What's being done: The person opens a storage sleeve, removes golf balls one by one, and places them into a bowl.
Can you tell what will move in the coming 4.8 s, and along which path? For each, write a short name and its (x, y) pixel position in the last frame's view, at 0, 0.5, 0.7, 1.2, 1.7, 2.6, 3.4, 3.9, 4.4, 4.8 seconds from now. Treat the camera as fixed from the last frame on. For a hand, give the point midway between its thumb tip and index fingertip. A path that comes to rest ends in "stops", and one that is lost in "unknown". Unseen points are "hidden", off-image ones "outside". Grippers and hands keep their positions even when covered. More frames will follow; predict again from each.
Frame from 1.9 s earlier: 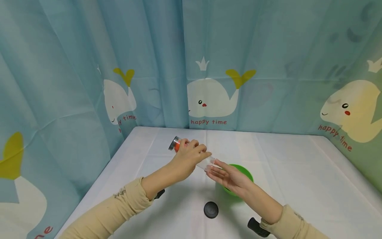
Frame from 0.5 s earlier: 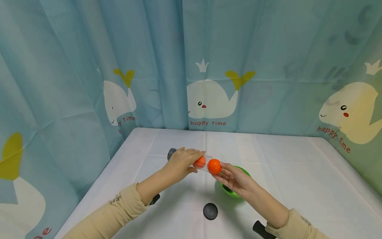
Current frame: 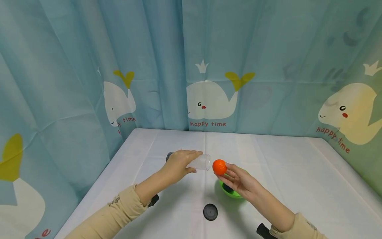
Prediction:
clear plastic tube with black base: (189, 161) (187, 162) (186, 162) (185, 162) (183, 162) (182, 162) (181, 164) stops
orange golf ball: (220, 167) (224, 166) (226, 164) (234, 164) (234, 166) (235, 175) (239, 183) (241, 184) stops
left hand: (199, 164) (196, 164) (195, 164) (193, 163) (191, 162) (190, 162) (189, 164) stops
right hand: (224, 165) (229, 163) (231, 162) (237, 160) (235, 162) (234, 175) (238, 186) (239, 187) (239, 190) (239, 190)

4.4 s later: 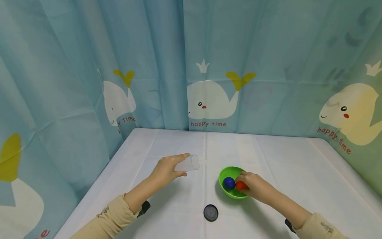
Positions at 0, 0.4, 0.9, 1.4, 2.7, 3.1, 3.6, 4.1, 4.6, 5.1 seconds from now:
clear plastic tube with black base: (181, 165) (181, 165) (182, 166) (183, 167) (186, 168) (186, 166) (189, 165) (191, 163) (193, 164) (195, 161)
left hand: (188, 166) (188, 165) (189, 167) (191, 167) (193, 169) (194, 168) (198, 168) (200, 165) (203, 166) (205, 165)
right hand: (239, 190) (239, 191) (238, 189) (232, 179) (229, 169) (228, 166) (227, 166) (224, 165) (221, 166) (220, 166)

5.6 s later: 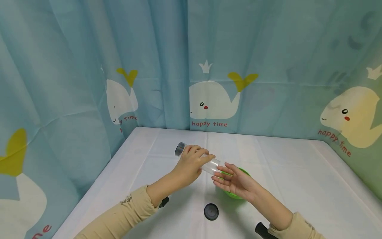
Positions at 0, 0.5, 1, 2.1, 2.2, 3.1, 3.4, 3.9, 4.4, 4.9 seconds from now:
clear plastic tube with black base: (198, 159) (198, 157) (195, 157) (193, 162) (193, 162) (193, 160) (192, 160) (191, 164) (189, 166) (187, 168)
orange golf ball: (202, 164) (224, 174) (227, 175) (230, 173) (231, 173) (234, 169) (233, 170) (235, 171) stops
left hand: (207, 163) (206, 161) (204, 160) (200, 162) (200, 162) (197, 160) (195, 159) (194, 162) (192, 164) (190, 166)
right hand: (220, 166) (221, 165) (222, 166) (226, 169) (227, 169) (230, 169) (230, 171) (232, 173) stops

